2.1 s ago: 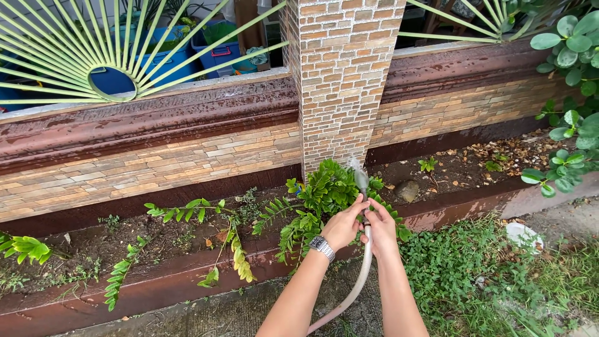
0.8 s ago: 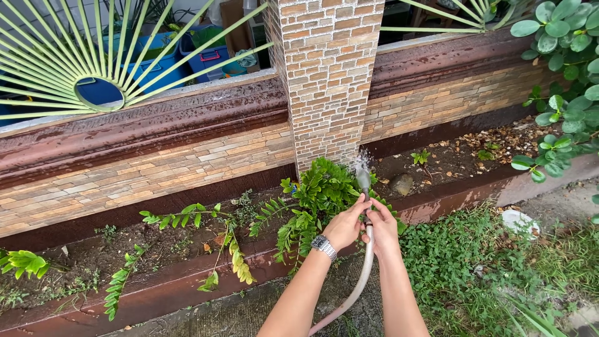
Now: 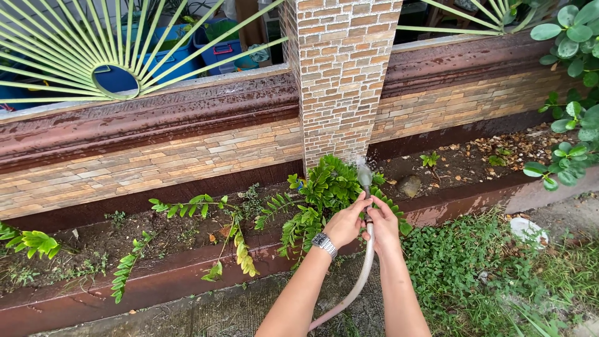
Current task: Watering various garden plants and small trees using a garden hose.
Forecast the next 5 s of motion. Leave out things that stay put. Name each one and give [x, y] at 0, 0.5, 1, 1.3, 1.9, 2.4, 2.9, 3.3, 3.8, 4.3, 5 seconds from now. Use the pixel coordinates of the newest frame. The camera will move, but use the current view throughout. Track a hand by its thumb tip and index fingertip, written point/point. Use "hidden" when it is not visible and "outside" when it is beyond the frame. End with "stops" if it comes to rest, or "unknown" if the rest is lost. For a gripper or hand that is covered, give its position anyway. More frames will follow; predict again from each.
pink and white garden hose: [368, 263] [355, 262] [350, 262] [356, 258] [363, 245] [403, 211] [462, 180] [466, 180] [449, 179] [460, 173] [457, 177]
left hand: [357, 221]/[370, 199] [343, 221]/[355, 199] [338, 221]/[351, 199] [346, 218]/[359, 196] [355, 206]/[369, 186] [395, 173]/[407, 154] [458, 147]/[468, 130] [470, 147]/[479, 127] [454, 156]/[459, 133] [466, 147]/[473, 128] [466, 151]/[472, 131]
right hand: [370, 207]/[370, 196] [356, 207]/[356, 195] [351, 207]/[350, 195] [359, 204]/[358, 193] [370, 194]/[370, 185] [408, 162]/[404, 154] [468, 136]/[461, 129] [472, 136]/[467, 131] [454, 139]/[449, 134] [468, 134]/[463, 127] [464, 139]/[460, 133]

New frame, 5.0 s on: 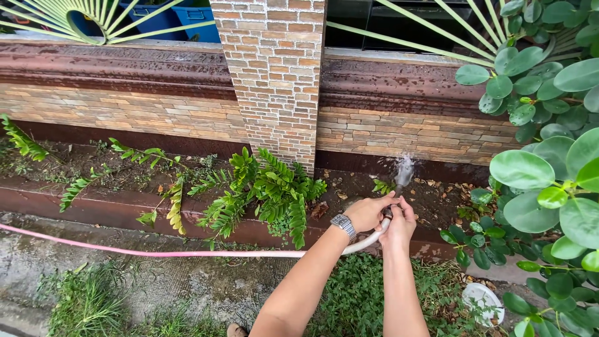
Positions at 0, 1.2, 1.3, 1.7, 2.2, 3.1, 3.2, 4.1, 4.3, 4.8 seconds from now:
pink and white garden hose: [361, 245] [333, 252] [331, 252] [323, 250] [312, 248] [312, 250] [315, 250] [363, 249] stops
left hand: [381, 220]/[399, 200] [342, 217]/[355, 194] [336, 215]/[351, 194] [324, 212]/[338, 192] [311, 209]/[325, 189] [308, 209]/[321, 187] [311, 209]/[324, 187] [379, 227]/[397, 205] [383, 229]/[404, 207] [384, 230]/[403, 211]
right hand: [397, 204]/[399, 194] [354, 201]/[353, 189] [349, 200]/[348, 188] [337, 197]/[336, 185] [323, 192]/[323, 181] [320, 191]/[319, 180] [323, 191]/[322, 180] [392, 205]/[395, 195] [398, 210]/[404, 201] [397, 212]/[404, 205]

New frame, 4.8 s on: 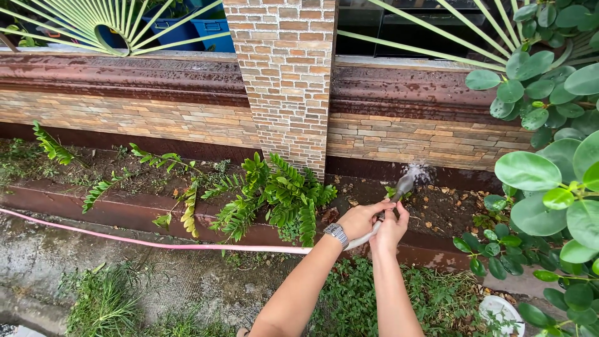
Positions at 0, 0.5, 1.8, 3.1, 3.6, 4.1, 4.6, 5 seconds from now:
pink and white garden hose: [359, 241] [332, 242] [259, 240] [268, 239] [277, 243] stops
left hand: [377, 223]/[395, 204] [340, 216]/[354, 195] [256, 202]/[262, 181] [266, 202]/[270, 178] [276, 212]/[282, 187] stops
right hand: [391, 207]/[398, 200] [353, 199]/[356, 189] [264, 187]/[267, 176] [272, 188]/[276, 182] [281, 197]/[285, 191] stops

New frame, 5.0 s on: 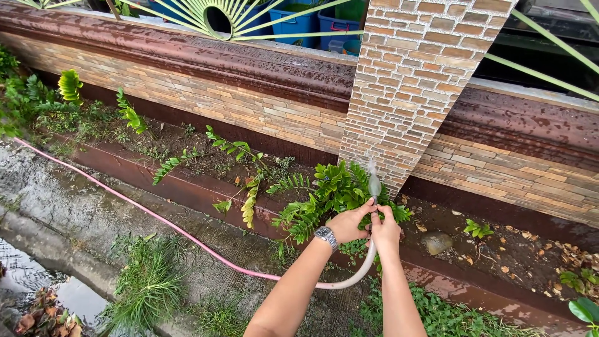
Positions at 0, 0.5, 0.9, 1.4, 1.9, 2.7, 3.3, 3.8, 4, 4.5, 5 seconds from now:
pink and white garden hose: [367, 264] [364, 265] [348, 261] [301, 249] [247, 240] [193, 202] [192, 177] [188, 176] [137, 113] [93, 105] [87, 94]
left hand: [368, 237]/[377, 206] [363, 240]/[374, 208] [346, 236]/[349, 197] [292, 219]/[290, 184] [235, 204]/[229, 172] [169, 167]/[157, 142] [168, 141]/[155, 118] [165, 138]/[154, 116] [146, 135]/[134, 113] [101, 127]/[88, 106] [93, 116]/[84, 95]
right hand: [374, 214]/[376, 207] [370, 215]/[373, 208] [350, 211]/[353, 202] [294, 193]/[296, 184] [232, 179]/[235, 170] [169, 148]/[171, 140] [164, 124]/[164, 117] [161, 121]/[162, 115] [142, 120]/[144, 114] [98, 113]/[100, 106] [93, 101]/[95, 94]

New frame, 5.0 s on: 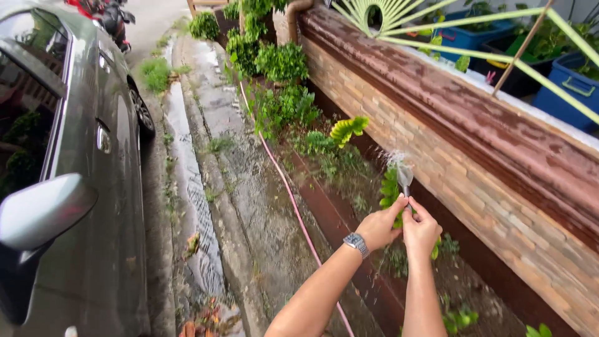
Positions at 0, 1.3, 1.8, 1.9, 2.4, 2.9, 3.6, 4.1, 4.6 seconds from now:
pink and white garden hose: [407, 195] [339, 192] [291, 88] [284, 84] [266, 125] [266, 106] [256, 92] [242, 86] [237, 88]
left hand: [399, 232]/[405, 198] [334, 132]/[333, 108] [287, 107]/[288, 85] [280, 103]/[281, 82] [266, 92]/[267, 72] [262, 78]/[261, 59] [256, 67]/[256, 50] [245, 60]/[246, 45] [243, 66]/[247, 51]
right hand: [407, 207]/[414, 197] [337, 117]/[341, 110] [290, 92]/[295, 87] [283, 89]/[288, 83] [271, 81]/[277, 75] [265, 66]/[269, 60] [260, 58]/[264, 53] [250, 53]/[254, 48] [250, 58]/[255, 54]

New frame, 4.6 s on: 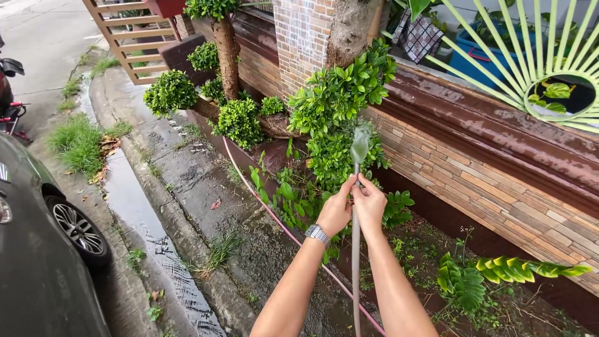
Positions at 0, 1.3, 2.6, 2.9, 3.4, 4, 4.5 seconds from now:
pink and white garden hose: [356, 257] [404, 288] [449, 314] [421, 302] [364, 275] [351, 274] [371, 296]
left hand: [348, 205]/[352, 175] [407, 247]/[396, 206] [455, 278]/[436, 231] [424, 266]/[402, 220] [364, 238]/[347, 198] [354, 238]/[342, 198] [380, 257]/[373, 214]
right hand: [354, 185]/[360, 172] [395, 215]/[396, 199] [428, 236]/[425, 218] [400, 227]/[398, 210] [349, 205]/[348, 192] [345, 207]/[347, 194] [375, 223]/[377, 209]

